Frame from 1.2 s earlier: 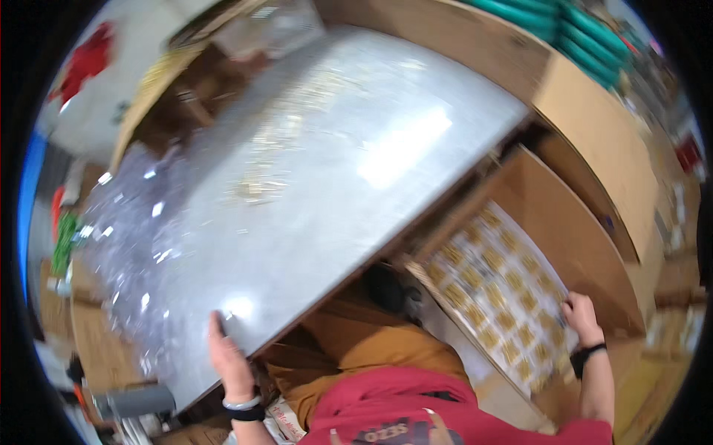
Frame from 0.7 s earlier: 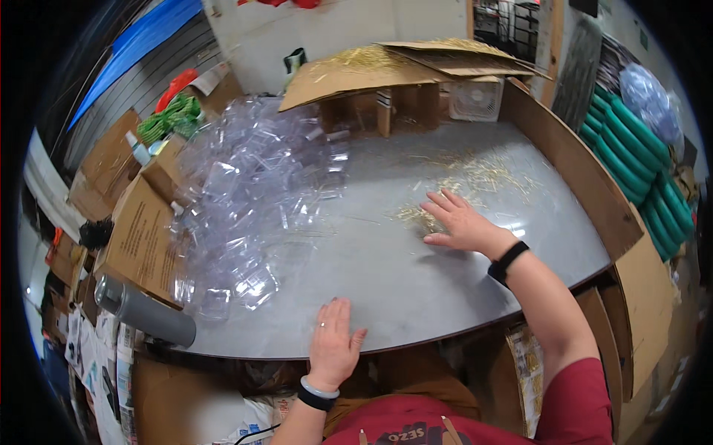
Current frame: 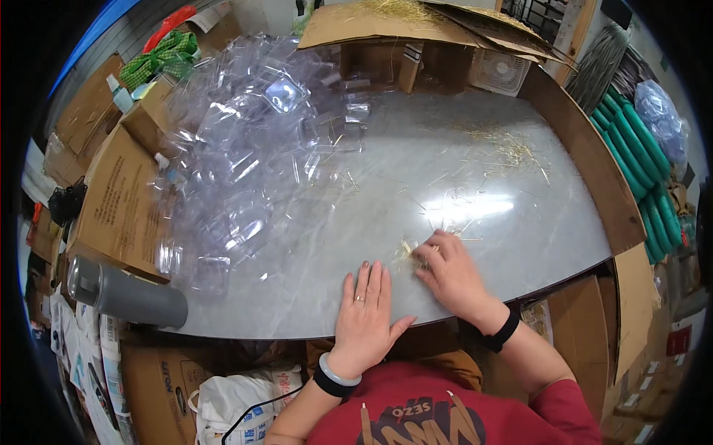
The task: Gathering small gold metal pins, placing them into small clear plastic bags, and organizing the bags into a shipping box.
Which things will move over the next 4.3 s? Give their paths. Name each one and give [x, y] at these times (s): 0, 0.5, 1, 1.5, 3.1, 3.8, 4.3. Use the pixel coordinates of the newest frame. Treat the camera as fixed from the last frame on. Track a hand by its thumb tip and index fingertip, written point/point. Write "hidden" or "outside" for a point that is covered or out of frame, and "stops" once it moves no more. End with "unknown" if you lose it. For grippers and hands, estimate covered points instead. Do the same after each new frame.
bunch of small gold metal pins: [417, 256] [432, 264] [432, 264] [412, 260] [413, 291] [388, 291] [388, 293]
left hand: [411, 318]/[384, 271] [408, 312]/[381, 269] [406, 314]/[378, 270] [416, 304]/[393, 253] [411, 305]/[404, 270] [387, 310]/[376, 264] [395, 313]/[384, 280]
right hand: [415, 276]/[417, 249] [545, 273]/[595, 239] unknown

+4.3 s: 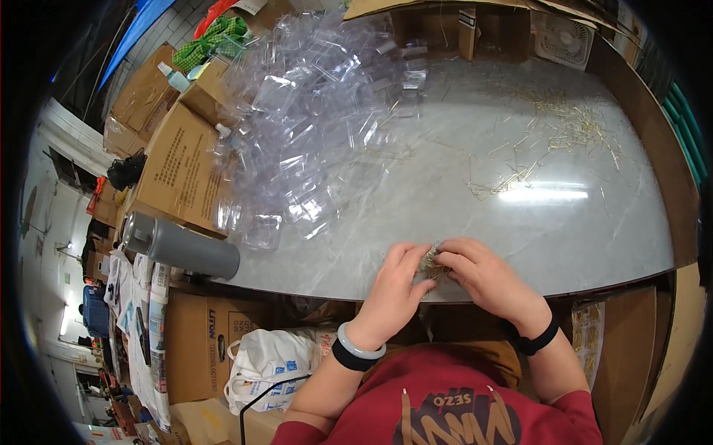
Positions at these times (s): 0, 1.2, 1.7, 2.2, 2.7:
bunch of small gold metal pins: [432, 264] [446, 259] [470, 258] stops
left hand: [436, 286]/[430, 249] [447, 274]/[440, 248] [467, 283]/[467, 235] [459, 279]/[458, 238] [457, 278]/[460, 242]
right hand: [456, 281]/[439, 254] [459, 271]/[450, 243] [490, 269]/[476, 237] [476, 275]/[480, 221] [498, 261]/[492, 241]

